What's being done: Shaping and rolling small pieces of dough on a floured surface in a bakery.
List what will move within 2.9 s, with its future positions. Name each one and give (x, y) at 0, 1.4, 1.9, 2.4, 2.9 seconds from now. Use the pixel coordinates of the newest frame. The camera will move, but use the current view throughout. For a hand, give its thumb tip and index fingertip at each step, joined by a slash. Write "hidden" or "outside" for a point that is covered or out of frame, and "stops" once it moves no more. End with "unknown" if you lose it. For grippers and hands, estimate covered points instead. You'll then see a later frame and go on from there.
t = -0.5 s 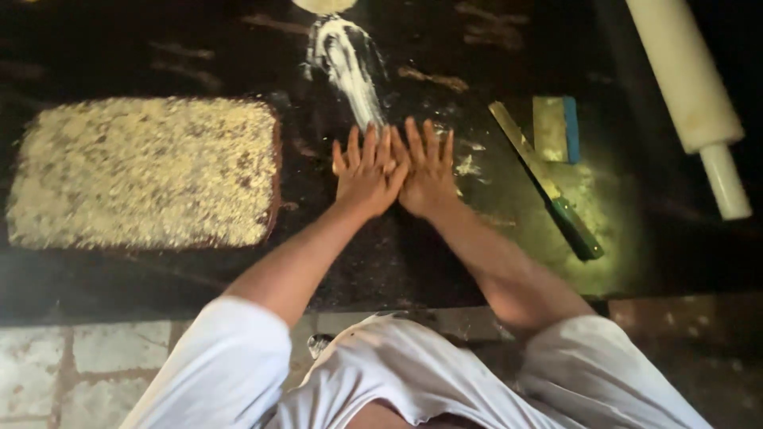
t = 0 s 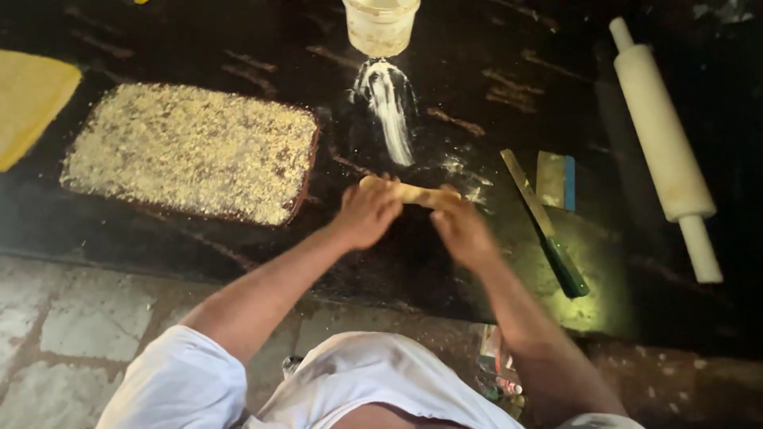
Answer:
small oblong piece of yellow dough: (409, 193) (414, 206) (411, 211) (399, 215) (406, 222)
left hand: (395, 205)/(391, 177) (336, 248)/(332, 238) (337, 257)/(332, 247) (332, 257)/(329, 246) (225, 346)/(221, 338)
right hand: (435, 218)/(436, 194) (442, 222)/(412, 202) (426, 236)/(403, 224) (397, 259)/(384, 247) (404, 213)/(411, 228)

